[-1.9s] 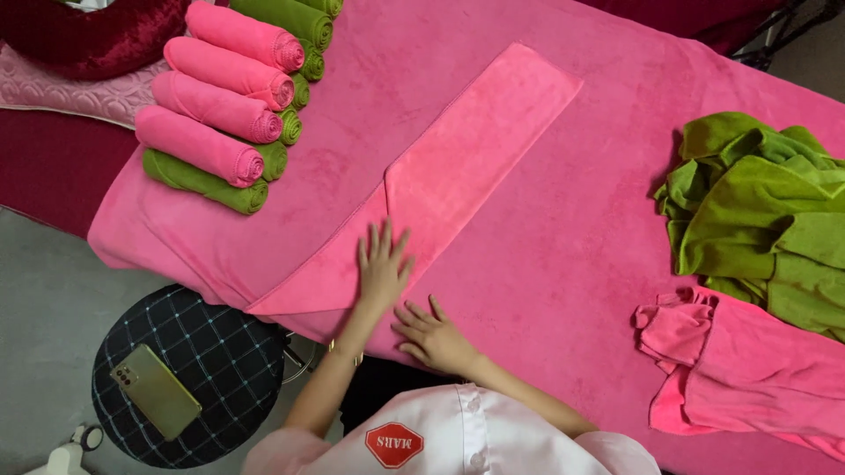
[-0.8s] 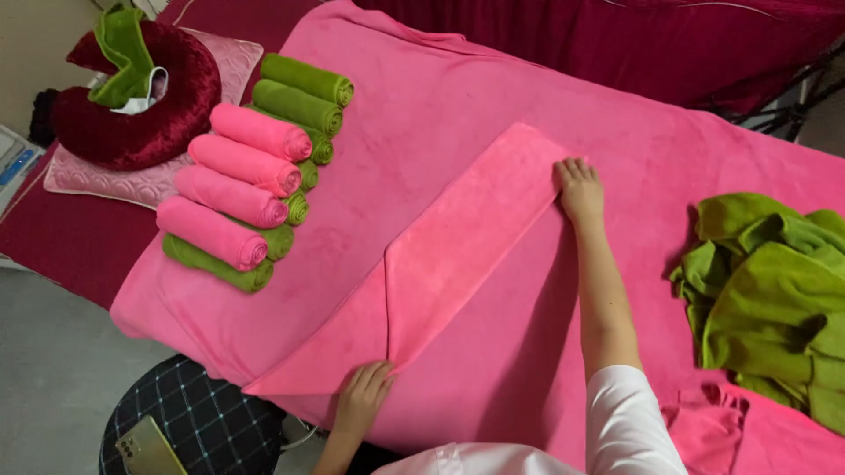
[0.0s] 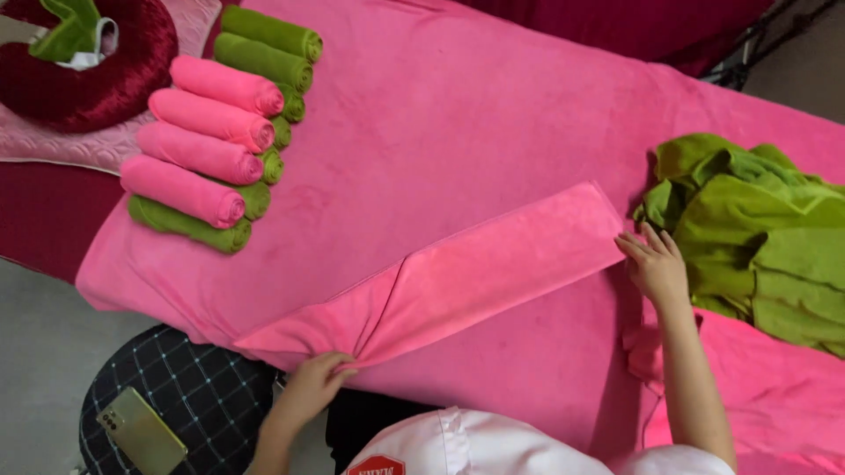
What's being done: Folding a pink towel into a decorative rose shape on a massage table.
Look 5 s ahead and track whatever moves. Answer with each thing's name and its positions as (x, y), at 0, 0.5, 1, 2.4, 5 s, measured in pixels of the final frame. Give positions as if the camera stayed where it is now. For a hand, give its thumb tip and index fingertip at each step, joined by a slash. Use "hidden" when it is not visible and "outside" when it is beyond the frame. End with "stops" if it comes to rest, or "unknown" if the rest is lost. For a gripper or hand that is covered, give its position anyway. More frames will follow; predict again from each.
pink towel: (442, 284) (472, 325) (459, 280) (442, 269) (442, 269)
left hand: (355, 371)/(356, 366) (309, 329)/(312, 322) (324, 263)/(321, 258) (305, 298)/(287, 292) unknown
right hand: (633, 252)/(616, 236) (673, 268)/(669, 260) (593, 204)/(604, 199) (513, 257)/(526, 245) (602, 246)/(633, 229)

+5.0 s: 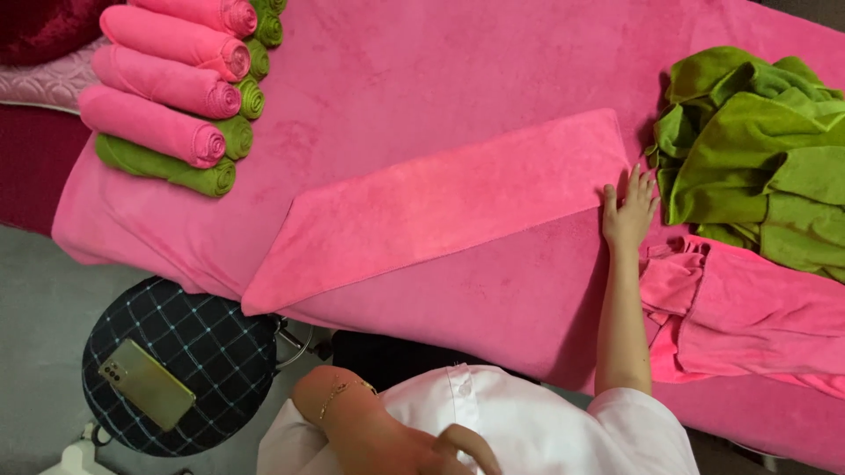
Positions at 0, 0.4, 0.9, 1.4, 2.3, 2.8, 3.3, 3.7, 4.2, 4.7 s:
pink towel: (442, 206) (448, 196) (439, 196) (468, 176) (436, 214) (428, 203) (456, 214) stops
right hand: (607, 180)/(640, 161) (631, 188)/(646, 188) (608, 196)/(611, 206) (616, 199)/(629, 193) (484, 251)/(485, 248) (521, 243)/(543, 222) (540, 233)/(555, 211) (519, 210)/(536, 175) (500, 212)/(535, 191) (459, 232)/(483, 205)

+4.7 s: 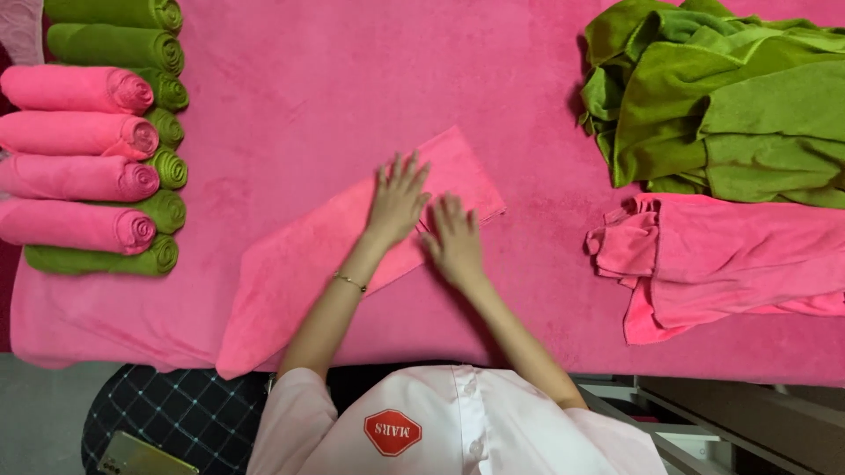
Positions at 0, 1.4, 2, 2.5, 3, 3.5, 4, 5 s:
pink towel: (343, 244) (352, 245) (391, 224) (395, 221) (430, 225) (435, 220) (434, 217) (440, 212)
left hand: (426, 193)/(422, 164) (252, 288)/(245, 302) (281, 294)/(266, 307) (248, 274)/(234, 285) (500, 128)/(517, 125) (494, 127)/(492, 129) (492, 138)/(495, 131) (501, 134)/(502, 134)
right hand: (419, 236)/(436, 203) (466, 144)/(480, 146) (499, 134)/(520, 126) (426, 260)/(433, 225) (540, 179)/(551, 172) (537, 201)/(539, 187) (530, 196)/(532, 190) (538, 188)/(540, 186)

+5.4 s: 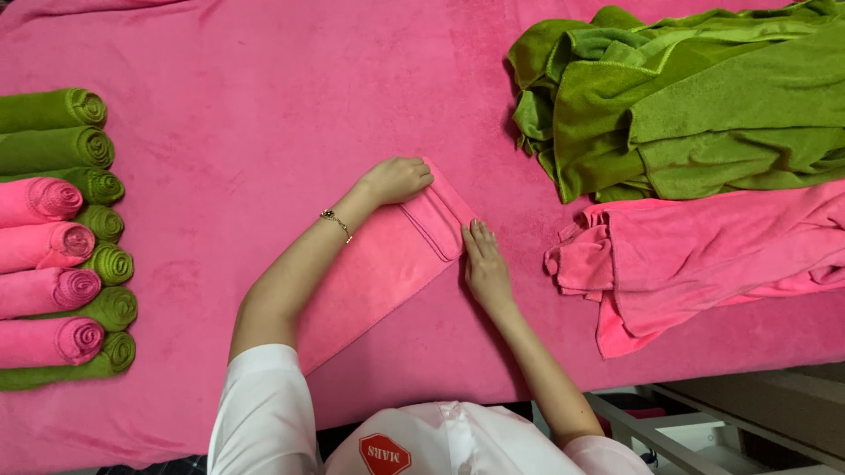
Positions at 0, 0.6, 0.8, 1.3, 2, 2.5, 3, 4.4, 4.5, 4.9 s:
pink towel: (385, 257) (391, 258) (399, 247) (388, 251) (407, 243) (394, 250) (401, 250) (412, 241) (418, 235) (416, 229)
left hand: (423, 181)/(428, 180) (439, 175)/(441, 175) (443, 168)/(446, 166) (413, 186)/(428, 183) (437, 169)/(443, 165) (413, 211)/(425, 188) (417, 197)/(428, 177) (435, 174)/(437, 170) (436, 170)/(438, 164) (428, 192)/(441, 163)
right hand: (473, 249)/(464, 225) (464, 228)/(471, 213) (475, 216)/(476, 205) (460, 231)/(458, 224) (471, 216)/(477, 199) (447, 249)/(450, 225) (455, 239)/(467, 214) (458, 223)/(465, 200) (466, 216)/(470, 193) (459, 220)/(457, 204)

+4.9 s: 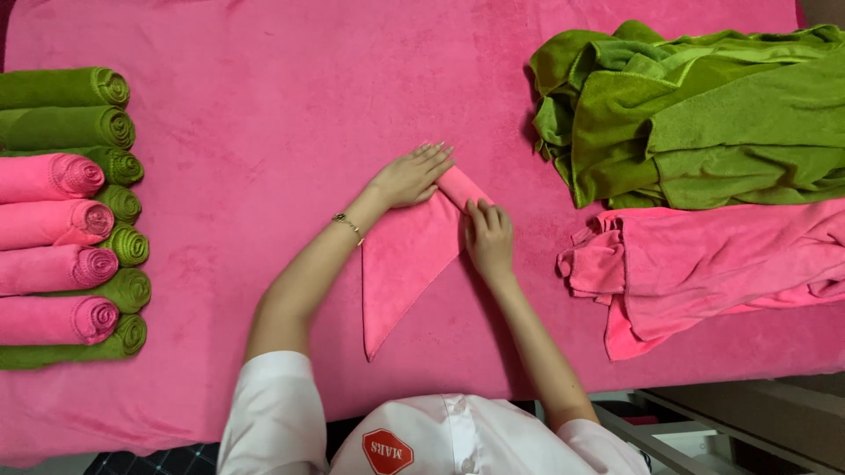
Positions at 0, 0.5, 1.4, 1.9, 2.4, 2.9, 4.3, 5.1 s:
pink towel: (425, 224) (422, 232) (442, 209) (431, 216) (432, 214) (445, 202) (428, 238) (414, 218)
left hand: (439, 188)/(454, 160) (434, 195)/(456, 167) (452, 160)/(455, 157) (438, 184)/(458, 159) (431, 194)/(449, 159) (430, 184)/(450, 152) (424, 237)/(429, 194) (413, 215)/(405, 182)
right hand: (469, 217)/(468, 201) (464, 219)/(482, 189) (390, 333)/(397, 326) (456, 211)/(467, 187) (459, 208)/(465, 178) (428, 270)/(443, 244) (441, 340)/(435, 333) (448, 262)/(437, 245)

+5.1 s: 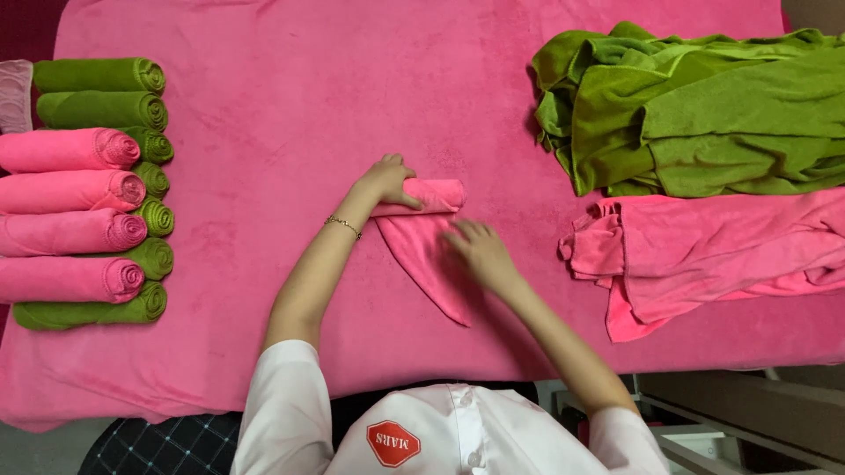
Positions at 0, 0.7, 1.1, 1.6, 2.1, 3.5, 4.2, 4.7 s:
pink towel: (422, 214) (413, 188) (416, 189) (417, 188) (417, 186) (412, 190) (413, 192) (416, 185)
left hand: (422, 210)/(415, 180) (401, 173)/(398, 144) (406, 169)/(400, 148) (404, 166)/(403, 138) (407, 166)/(404, 136) (410, 174)/(410, 140) (412, 182)/(407, 153) (404, 174)/(407, 140)
right hand: (455, 254)/(444, 238) (422, 150)/(415, 130) (431, 310)/(434, 296) (429, 310)/(433, 299) (381, 239)/(387, 236) (441, 172)/(430, 146) (433, 175)/(429, 163) (432, 169)/(422, 145)

